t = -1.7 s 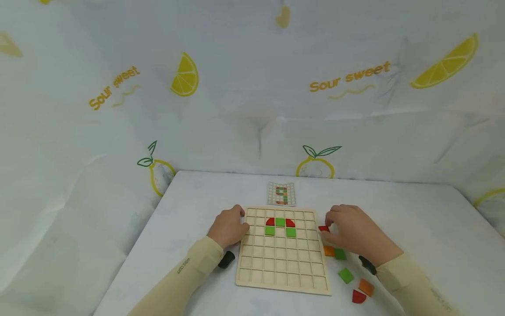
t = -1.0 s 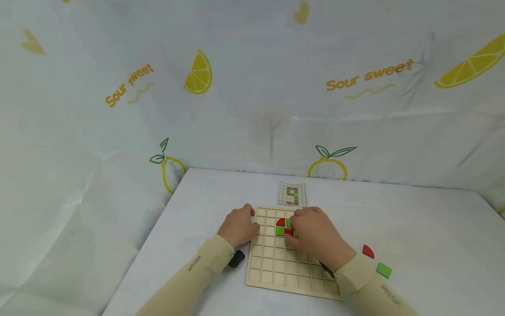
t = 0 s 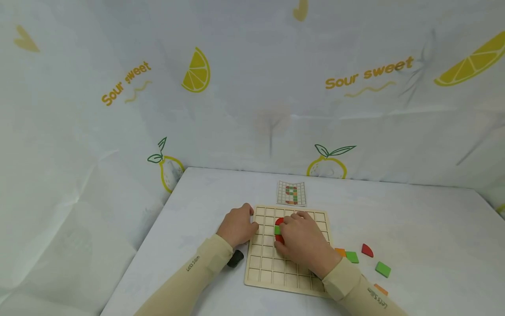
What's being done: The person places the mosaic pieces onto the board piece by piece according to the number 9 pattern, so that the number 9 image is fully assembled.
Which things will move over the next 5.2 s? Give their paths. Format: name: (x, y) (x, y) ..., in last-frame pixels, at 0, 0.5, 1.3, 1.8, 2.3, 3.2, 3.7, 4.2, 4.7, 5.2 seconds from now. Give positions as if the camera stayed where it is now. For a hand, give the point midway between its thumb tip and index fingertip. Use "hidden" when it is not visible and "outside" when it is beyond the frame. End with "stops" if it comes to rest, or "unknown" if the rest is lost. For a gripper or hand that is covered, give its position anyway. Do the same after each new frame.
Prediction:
green square tile: (383, 269) (383, 269) (383, 269) (383, 268) (383, 268) (365, 248) (320, 232) (295, 236) (291, 240) (290, 241)
right hand: (288, 243) (288, 243) (296, 241) (350, 250) (388, 272) (376, 256) (327, 238) (304, 241) (302, 244) (301, 245)

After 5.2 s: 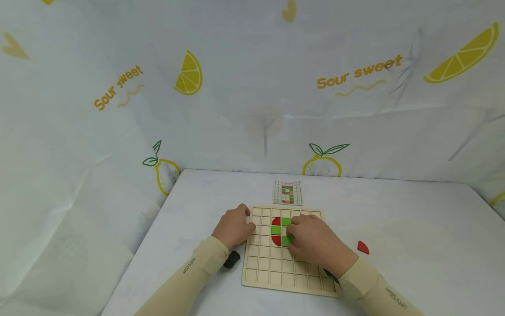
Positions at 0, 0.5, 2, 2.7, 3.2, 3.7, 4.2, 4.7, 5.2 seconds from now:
orange square tile: (375, 289) (375, 289) (375, 289) (375, 289) (375, 282) (374, 277) (324, 244) (302, 242) (299, 242)
right hand: (297, 244) (298, 243) (315, 233) (379, 277) (380, 289) (379, 284) (331, 249) (309, 245) (306, 246)

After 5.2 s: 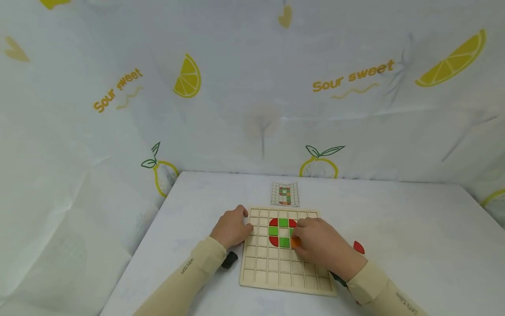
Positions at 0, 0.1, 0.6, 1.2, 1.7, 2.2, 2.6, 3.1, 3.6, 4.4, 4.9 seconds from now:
green square tile: (350, 276) (350, 276) (350, 276) (350, 276) (350, 276) (350, 276) (350, 276) (350, 276) (350, 275) (337, 261) (307, 249)
right hand: (303, 246) (302, 247) (302, 246) (302, 245) (303, 245) (304, 245) (321, 244) (358, 274) (357, 285) (345, 269) (315, 255)

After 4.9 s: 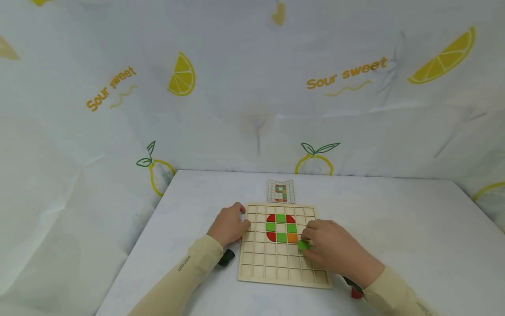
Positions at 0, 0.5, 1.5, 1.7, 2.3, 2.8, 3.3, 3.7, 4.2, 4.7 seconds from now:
green square tile: (303, 246) (294, 247) stops
green square tile: (340, 249) (340, 249) (340, 249) (340, 249) (340, 249) (340, 249) (340, 249) (341, 249) (341, 249) (315, 248)
right hand: (311, 251) (301, 251) (302, 250) (302, 250) (302, 251) (300, 251) (332, 252) (348, 257) (348, 255) (321, 254)

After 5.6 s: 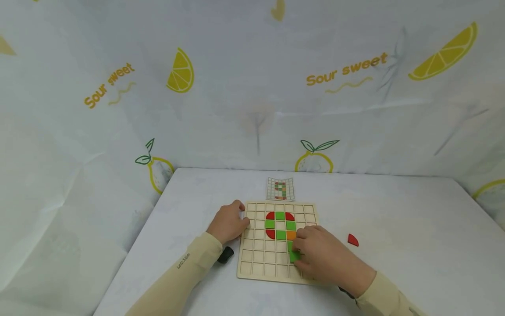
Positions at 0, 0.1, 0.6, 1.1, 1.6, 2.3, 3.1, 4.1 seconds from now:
red quarter-circle tile: (353, 240) (353, 240) (353, 240) (353, 240) (353, 240) (353, 241) (356, 245) (303, 257)
right hand: (303, 261) (303, 261) (302, 263) (304, 262) (311, 253) (357, 249) (361, 253) (309, 264)

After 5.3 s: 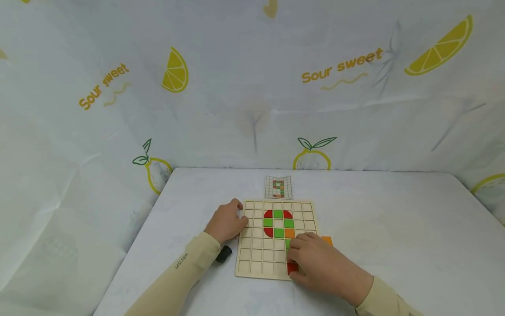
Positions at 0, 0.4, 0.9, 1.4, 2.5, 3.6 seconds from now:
orange square tile: (327, 241) (327, 241) (327, 241) (327, 241) (326, 240) (291, 251)
right hand: (298, 272) (298, 271) (300, 271) (335, 246) (334, 246) (299, 258)

